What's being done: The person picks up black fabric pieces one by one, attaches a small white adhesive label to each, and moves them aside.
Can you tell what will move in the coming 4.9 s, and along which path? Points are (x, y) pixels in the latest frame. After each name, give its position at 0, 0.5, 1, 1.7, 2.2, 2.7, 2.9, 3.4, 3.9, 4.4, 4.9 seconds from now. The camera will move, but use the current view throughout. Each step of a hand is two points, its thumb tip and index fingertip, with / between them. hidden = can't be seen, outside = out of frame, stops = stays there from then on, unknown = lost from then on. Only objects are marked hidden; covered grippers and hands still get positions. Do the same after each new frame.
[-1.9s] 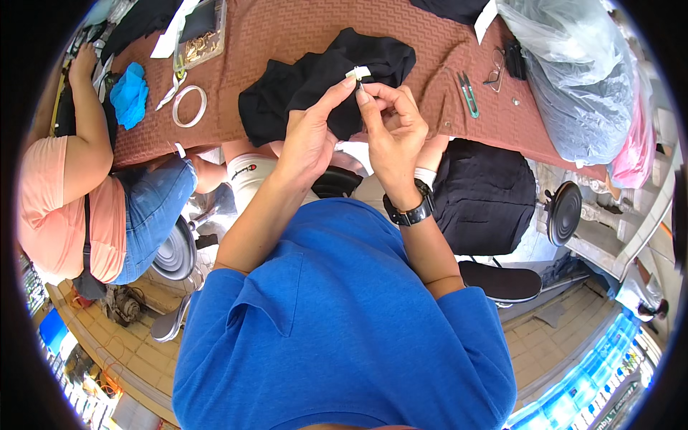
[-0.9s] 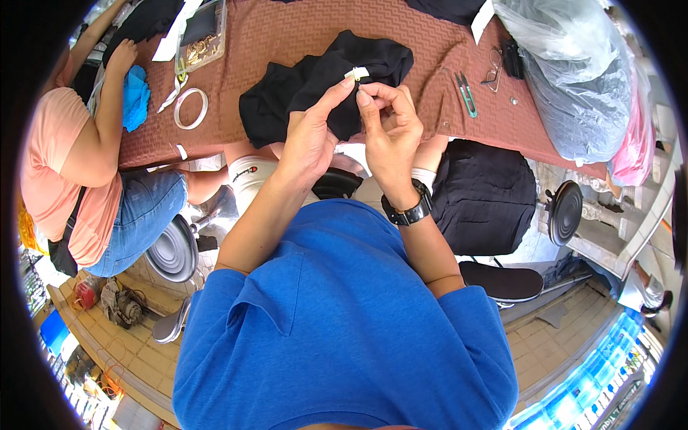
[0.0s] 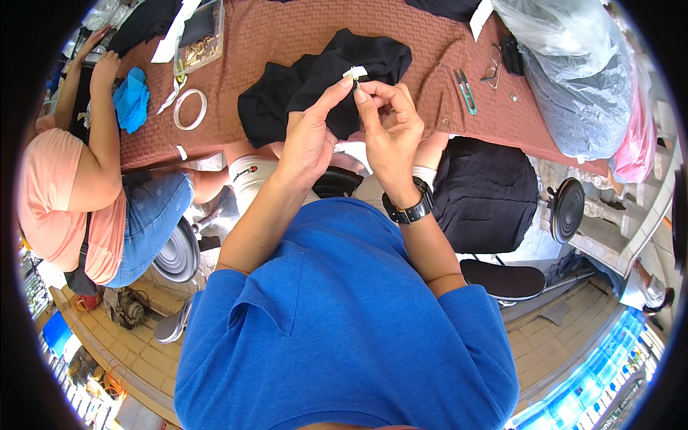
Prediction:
sewing needle with thread: (357, 84) (357, 86) (357, 86) (361, 82) hidden hidden hidden hidden (351, 68) stops
left hand: (343, 82)/(353, 78) (342, 82)/(353, 81) (343, 83)/(354, 81) (347, 79)/(359, 78) (348, 82)/(353, 75) (346, 76)/(344, 70) (341, 67)/(339, 65) (334, 64)/(339, 57) (338, 65)/(343, 57) stops
right hand: (357, 94)/(357, 87) (355, 97)/(358, 89) (356, 98)/(358, 89) (359, 94)/(361, 88) (363, 85)/(366, 76) (447, 26)/(443, 25) (486, 49)/(480, 42) (353, 86)/(354, 76) (353, 80)/(354, 71) stops

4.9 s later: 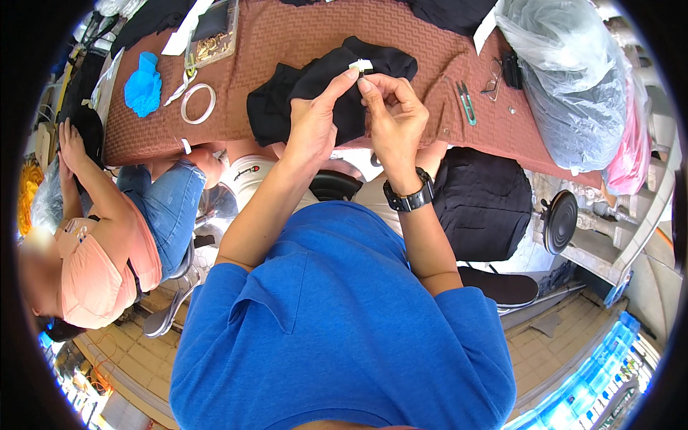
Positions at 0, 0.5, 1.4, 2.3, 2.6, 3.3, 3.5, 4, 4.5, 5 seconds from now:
left hand: (350, 75)/(353, 68) (351, 76)/(354, 69) (342, 69)/(341, 65) (348, 69)/(351, 67) (349, 70)/(352, 68) (353, 71)/(354, 70) (347, 68)/(350, 64) (357, 68)/(354, 59) (336, 68)/(333, 75) (343, 63)/(346, 60)
right hand: (362, 85)/(362, 79) (364, 84)/(369, 75) (420, 65)/(421, 61) (358, 85)/(361, 79) (357, 83)/(360, 78) (359, 81)/(362, 78) (357, 82)/(361, 77) (367, 62)/(371, 56) (409, 48)/(414, 43) (367, 77)/(365, 65)

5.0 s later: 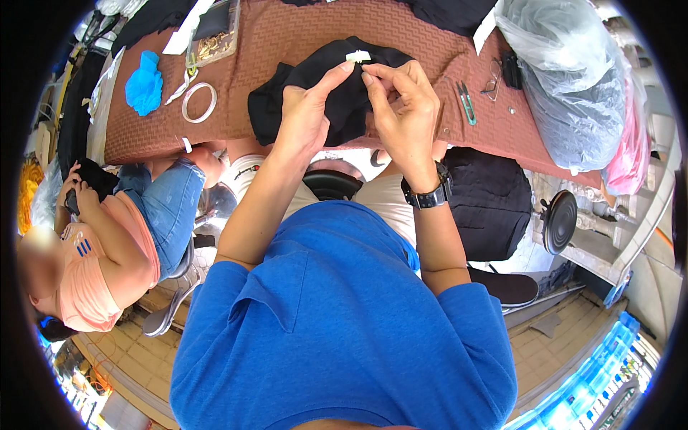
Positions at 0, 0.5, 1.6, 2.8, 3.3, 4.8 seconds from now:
black fabric garment with white label: (328, 85) (329, 85) (345, 82) (334, 89) stops
left hand: (347, 66)/(350, 63) (350, 69)/(349, 62) (352, 47)/(350, 28) (276, 88)/(315, 79) (308, 82)/(316, 78) (358, 100)/(363, 94)
right hand: (371, 80)/(369, 69) (372, 83)/(369, 70) (367, 16)/(362, 20) (359, 140)/(363, 133) (332, 79)/(335, 70) (269, 209)/(269, 198)

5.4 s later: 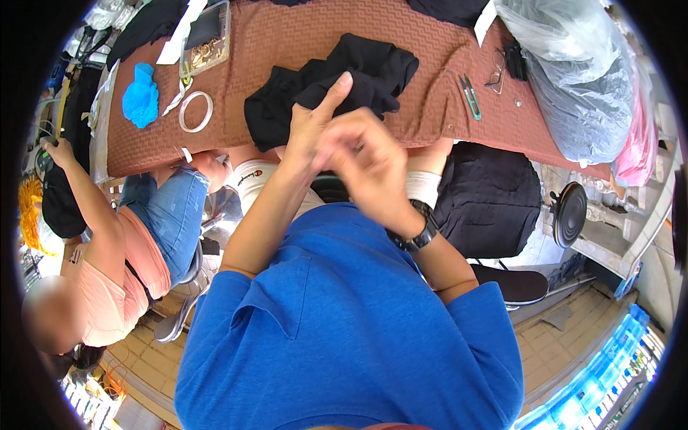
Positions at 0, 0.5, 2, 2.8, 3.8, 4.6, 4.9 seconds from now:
left hand: (344, 87)/(349, 105) (337, 79)/(358, 79) (335, 79)/(354, 82) (333, 81)/(351, 86) (322, 87)/(354, 90) (355, 96)/(357, 87) (364, 105)/(364, 98)
right hand: (323, 149)/(321, 145) (352, 100)/(356, 91) (349, 102)/(350, 90) unknown

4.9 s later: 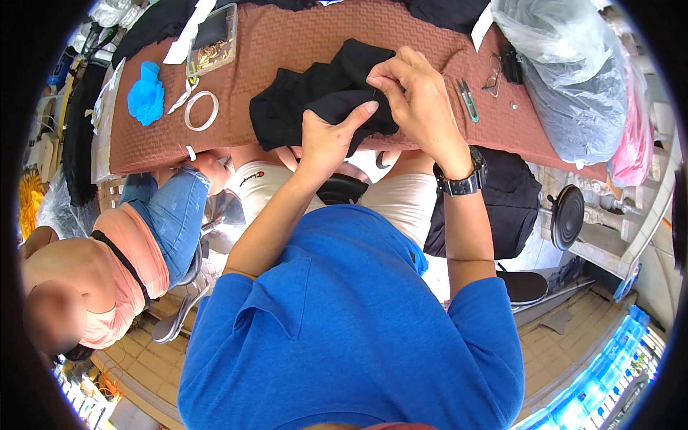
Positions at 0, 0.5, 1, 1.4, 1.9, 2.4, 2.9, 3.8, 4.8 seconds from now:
sewing needle with thread: (373, 94) (377, 97) (362, 81) (355, 79) (366, 94) hidden hidden hidden hidden
left hand: (371, 104)/(371, 98) (373, 107)/(373, 100) (359, 90)/(364, 92) (358, 92)/(361, 92) (366, 103)/(365, 100) (370, 121)/(366, 119) (368, 123)/(363, 123) (371, 109)/(362, 111) (346, 73)/(336, 73)
right hand: (381, 80)/(379, 78) (379, 82)/(382, 81) (364, 113)/(371, 111) (365, 105)/(375, 92) (369, 83)/(372, 82) (477, 5)/(465, 9) (455, 1)/(443, 3) outside (458, 101)/(470, 95)

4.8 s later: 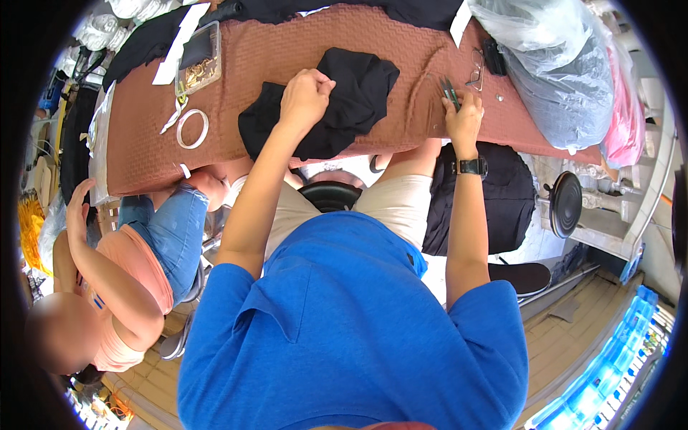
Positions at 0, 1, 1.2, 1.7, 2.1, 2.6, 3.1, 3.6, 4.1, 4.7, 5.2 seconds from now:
green thread snips: (450, 95) (369, 103) (343, 134) (333, 135) (333, 132) (348, 129) (450, 96) stops
left hand: (332, 81)/(322, 82) (299, 101)/(308, 104) (300, 106)/(307, 110) (300, 111)/(306, 116) (302, 113)/(308, 119) (302, 110)/(306, 114) (318, 107)/(319, 109) (261, 99)/(270, 99) (326, 118)/(332, 80) (340, 117)/(338, 99) (338, 105)/(335, 100)
right hand: (445, 99)/(456, 92) (351, 88)/(353, 98) (347, 109)/(329, 134) (334, 113)/(320, 133) (333, 110)/(321, 129) (354, 99)/(338, 120) (341, 106)/(338, 79) (365, 86)/(361, 87) (357, 103)/(353, 100) (346, 109)/(343, 106) (351, 109)/(347, 105)

